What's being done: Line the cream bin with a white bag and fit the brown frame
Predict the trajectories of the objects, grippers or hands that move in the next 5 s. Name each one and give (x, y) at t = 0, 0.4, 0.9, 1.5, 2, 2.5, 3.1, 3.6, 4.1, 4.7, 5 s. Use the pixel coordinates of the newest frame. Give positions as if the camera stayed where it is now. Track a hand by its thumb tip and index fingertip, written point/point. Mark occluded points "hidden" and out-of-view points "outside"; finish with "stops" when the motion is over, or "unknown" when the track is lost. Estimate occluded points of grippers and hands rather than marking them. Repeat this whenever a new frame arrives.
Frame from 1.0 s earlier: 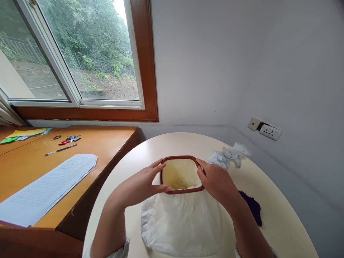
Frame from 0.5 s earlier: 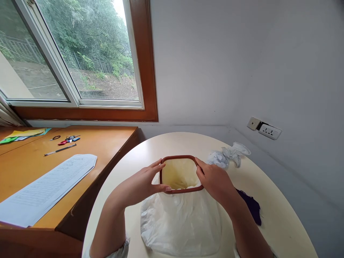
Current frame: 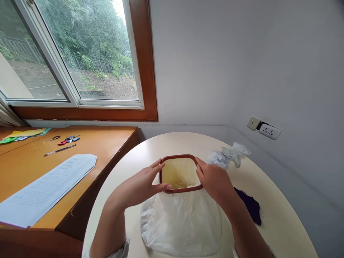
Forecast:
brown rectangular frame: (182, 173) (181, 174) (181, 173) (180, 172) (180, 172) (180, 172) (180, 168) (207, 173) (246, 180) (252, 176) (248, 170)
cream plastic bin: (180, 193) (180, 193) (179, 192) (178, 192) (178, 192) (178, 192) (178, 185) (205, 190) (240, 199) (246, 197) (245, 190)
loose white plastic bag: (181, 216) (181, 217) (181, 216) (180, 217) (180, 218) (180, 217) (178, 207) (207, 217) (247, 226) (259, 221) (256, 211)
purple cloth: (250, 206) (250, 206) (250, 206) (250, 206) (250, 206) (250, 206) (250, 206) (264, 227) (274, 247) (264, 238) (261, 251)
left hand: (171, 185)/(171, 164) (171, 187)/(171, 164) (171, 183)/(170, 165) (169, 178)/(166, 165) (169, 179)/(169, 165) (169, 178)/(170, 169) (177, 203)/(174, 189) (223, 211)/(208, 206) (264, 234)/(259, 213) (311, 220)/(288, 211) (300, 202)/(283, 197)
right hand: (201, 167)/(197, 159) (200, 167)/(196, 159) (200, 164)/(196, 161) (197, 164)/(194, 162) (197, 165)/(194, 160) (197, 165)/(195, 162) (231, 183)/(225, 174) (270, 256)/(260, 229) outside outside outside

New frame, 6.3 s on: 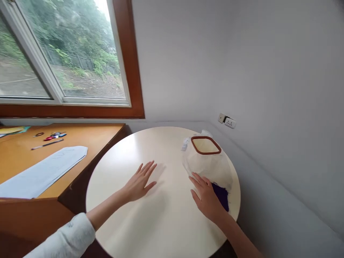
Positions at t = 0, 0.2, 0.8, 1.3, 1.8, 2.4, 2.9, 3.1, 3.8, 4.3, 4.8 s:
brown rectangular frame: (206, 145) (206, 145) (206, 145) (206, 145) (206, 145) (206, 145) (206, 145) (206, 145) (204, 144) (200, 144) (163, 148)
cream plastic bin: (204, 160) (204, 160) (204, 160) (204, 160) (204, 160) (204, 160) (204, 160) (204, 160) (201, 159) (197, 159) (162, 161)
loose white plastic bag: (207, 166) (207, 166) (207, 166) (207, 166) (207, 166) (207, 166) (207, 166) (207, 166) (200, 168) (196, 167) (168, 170)
left hand: (156, 182)/(159, 164) (143, 195)/(145, 175) unknown
right hand: (193, 190)/(188, 177) (166, 190)/(167, 172) unknown

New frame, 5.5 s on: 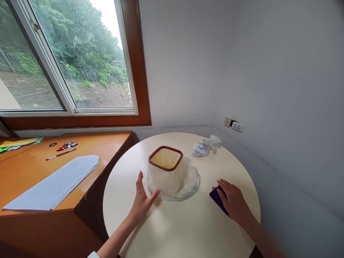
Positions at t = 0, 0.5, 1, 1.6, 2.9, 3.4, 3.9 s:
purple cloth: (219, 199) (218, 190) (205, 171) hidden (203, 167) stops
left hand: (157, 188)/(141, 171) (174, 179)/(150, 163) unknown
right hand: (217, 190)/(216, 181) (210, 198)/(214, 185) (200, 176)/(202, 168) unknown

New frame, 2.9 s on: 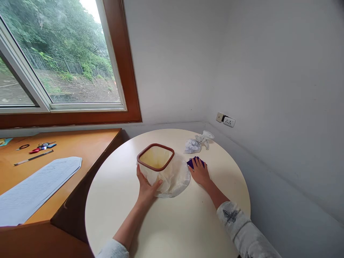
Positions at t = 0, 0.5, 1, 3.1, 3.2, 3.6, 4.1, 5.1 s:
brown rectangular frame: (156, 157) (156, 157) (156, 157) (154, 139) (168, 136) (199, 161) (198, 165) (201, 169)
cream plastic bin: (157, 171) (157, 171) (157, 171) (157, 171) (157, 171) (152, 171) (155, 176) (151, 192)

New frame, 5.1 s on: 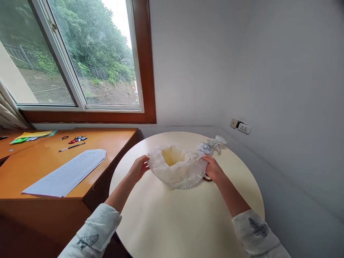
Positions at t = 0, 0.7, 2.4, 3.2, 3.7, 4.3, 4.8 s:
cream plastic bin: (173, 165) (173, 165) (173, 165) (173, 165) (173, 165) (178, 161) (184, 161)
loose white plastic bag: (177, 168) (180, 152) (145, 103) (147, 154) (143, 155) stops
small knotted white trash bag: (211, 146) (211, 146) (211, 146) (211, 146) (209, 147) (208, 145) (200, 122)
left hand: (150, 158)/(148, 160) (144, 141)/(142, 142) (132, 103)/(132, 101) (133, 167)/(141, 156) (166, 167)/(164, 151) (174, 165)/(169, 164) (178, 164)/(175, 163)
right hand: (201, 157)/(198, 155) (221, 144)/(221, 140) (181, 161)/(178, 156) (180, 170)/(176, 165) (214, 143)/(218, 137) (215, 133)/(214, 133) (209, 109)/(207, 107)

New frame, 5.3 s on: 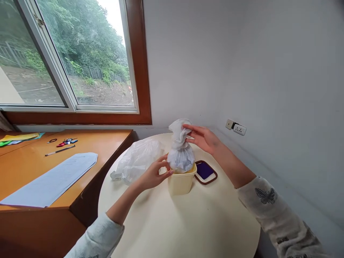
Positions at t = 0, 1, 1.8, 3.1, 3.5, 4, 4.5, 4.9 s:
cream plastic bin: (182, 178) (180, 188) stops
small knotted white trash bag: (181, 148) (178, 159) (179, 158) (179, 161) (178, 159) (177, 161) stops
left hand: (174, 171)/(172, 175) (173, 154)/(171, 153) (178, 162)/(180, 156) (178, 154)/(176, 152) (173, 151)/(171, 152) (174, 151)/(173, 152) (173, 150)/(170, 150) (176, 152)/(175, 152)
right hand: (192, 126)/(185, 126) (186, 149)/(186, 150) (179, 153)/(179, 149) (179, 156)/(178, 148) (180, 155)/(180, 150) (178, 158)/(179, 151) (177, 162)/(177, 154) (182, 156)/(179, 154)

